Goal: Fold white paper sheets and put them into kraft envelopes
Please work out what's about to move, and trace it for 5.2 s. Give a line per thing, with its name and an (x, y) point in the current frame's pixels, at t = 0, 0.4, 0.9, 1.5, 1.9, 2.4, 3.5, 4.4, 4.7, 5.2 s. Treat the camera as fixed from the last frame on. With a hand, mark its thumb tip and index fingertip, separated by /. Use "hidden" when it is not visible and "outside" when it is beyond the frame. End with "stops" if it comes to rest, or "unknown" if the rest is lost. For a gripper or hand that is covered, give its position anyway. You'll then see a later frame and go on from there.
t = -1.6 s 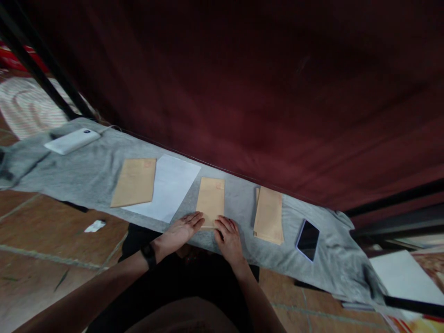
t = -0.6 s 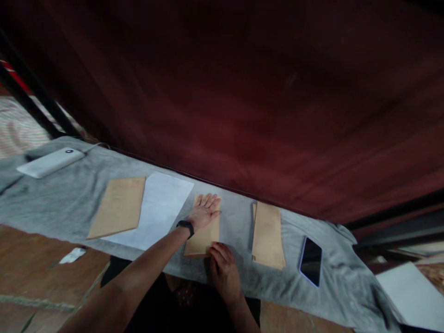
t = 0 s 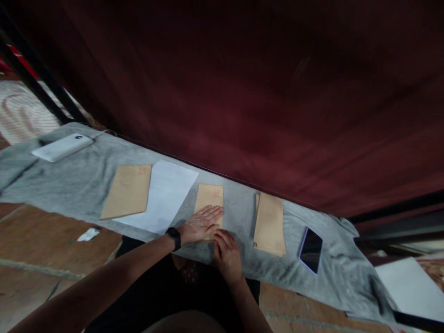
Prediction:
left hand: (216, 228)/(224, 215) (209, 249)/(219, 231) (200, 247)/(208, 237) (197, 249)/(207, 240) (195, 248)/(206, 240) (197, 247)/(206, 239) (192, 244)/(208, 235) (186, 248)/(203, 237) stops
right hand: (218, 244)/(211, 236) (217, 245)/(211, 236) (220, 238)/(213, 232) (200, 205)/(198, 195) (204, 194)/(205, 185) (206, 205)/(211, 194) (209, 226)/(208, 213) (200, 206)/(200, 196) (204, 226)/(201, 215) (212, 246)/(205, 239)

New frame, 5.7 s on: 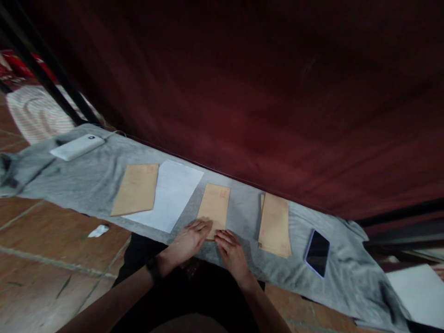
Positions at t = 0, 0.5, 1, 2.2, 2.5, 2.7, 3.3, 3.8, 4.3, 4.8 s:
left hand: (206, 236)/(214, 230) (226, 210)/(228, 199) (228, 204)/(231, 194) (223, 223)/(231, 212) (216, 232)/(227, 222) (212, 242)/(223, 227) (199, 248)/(210, 239) (200, 241)/(205, 237) (200, 233)/(201, 237) (196, 232)/(198, 234)

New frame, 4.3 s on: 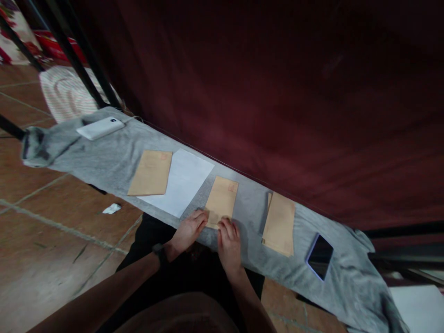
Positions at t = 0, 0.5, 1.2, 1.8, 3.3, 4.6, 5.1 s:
left hand: (207, 221)/(207, 224) (203, 219)/(205, 222) (210, 242)/(215, 225) (204, 239)/(212, 224) (235, 197)/(238, 187) (212, 238)/(222, 225) (208, 241)/(217, 225)
right hand: (220, 232)/(215, 225) (222, 241)/(220, 228) (224, 242)/(221, 228) (218, 241)/(218, 226) (218, 239)/(222, 224) (218, 240)/(221, 227) (214, 239)/(217, 226)

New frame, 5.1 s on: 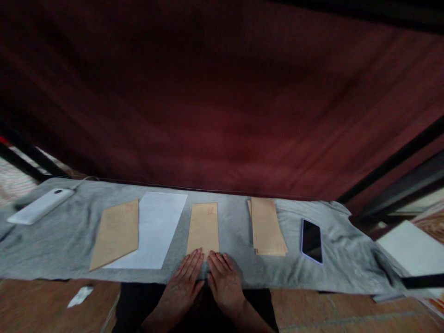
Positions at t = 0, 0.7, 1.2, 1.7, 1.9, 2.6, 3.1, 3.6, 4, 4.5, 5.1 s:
kraft envelope: (203, 229) (203, 229) (203, 229) (203, 229) (203, 232) (206, 221) (213, 226) (205, 232) (208, 228) stops
left hand: (202, 280)/(205, 258) (191, 255)/(190, 243) (198, 264)/(206, 249) (198, 273)/(200, 254) (195, 264)/(196, 249) (210, 246)/(206, 231) (213, 253)/(211, 244) (200, 257)/(198, 253) (198, 239)/(199, 235) (217, 217)/(219, 207) (219, 238)/(224, 225)
right hand: (207, 276)/(206, 259) (209, 274)/(207, 259) (203, 276)/(202, 259) (212, 274)/(210, 259) (213, 270)/(209, 259) (217, 254)/(212, 249) (215, 253)/(213, 255) (217, 272)/(213, 259) (211, 277)/(210, 258) stops

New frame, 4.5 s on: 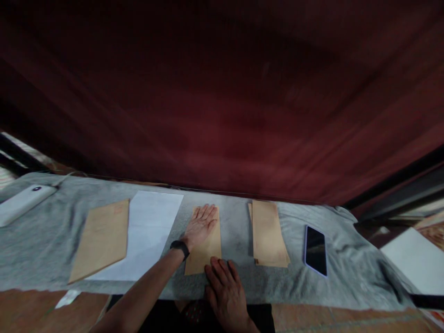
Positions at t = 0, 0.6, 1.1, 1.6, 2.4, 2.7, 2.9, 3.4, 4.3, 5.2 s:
left hand: (214, 222)/(217, 210) (216, 246)/(222, 231) (206, 286)/(212, 261) (197, 299)/(204, 276) (195, 292)/(202, 272) (192, 291)/(200, 278) (193, 285)/(201, 273) (186, 277)/(201, 263) (185, 279)/(198, 268) (194, 282)/(206, 266)
right hand: (206, 288)/(204, 268) (206, 288)/(205, 269) (205, 290)/(205, 270) (205, 291)/(204, 270) (212, 287)/(208, 270) (198, 276)/(194, 263) (199, 272)/(196, 258) (201, 240)/(197, 228) (209, 223)/(212, 210) (197, 228)/(197, 216)

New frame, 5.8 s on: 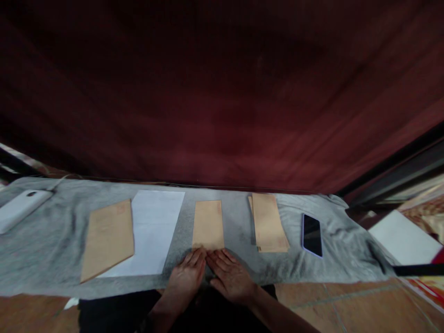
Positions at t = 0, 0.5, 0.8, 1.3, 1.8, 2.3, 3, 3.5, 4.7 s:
left hand: (199, 264)/(206, 253) (219, 222)/(221, 209) (222, 213)/(223, 203) (221, 224)/(224, 212) (218, 250)/(223, 232) (204, 284)/(209, 256) (196, 295)/(201, 265) (201, 291)/(202, 264) (221, 239)/(219, 221)
right hand: (211, 282)/(206, 260) (210, 282)/(204, 262) (210, 280)/(204, 262) (211, 278)/(203, 264) (213, 277)/(205, 265) (215, 276)/(206, 263) (224, 274)/(217, 258) (222, 277)/(216, 260) (222, 274)/(215, 261)

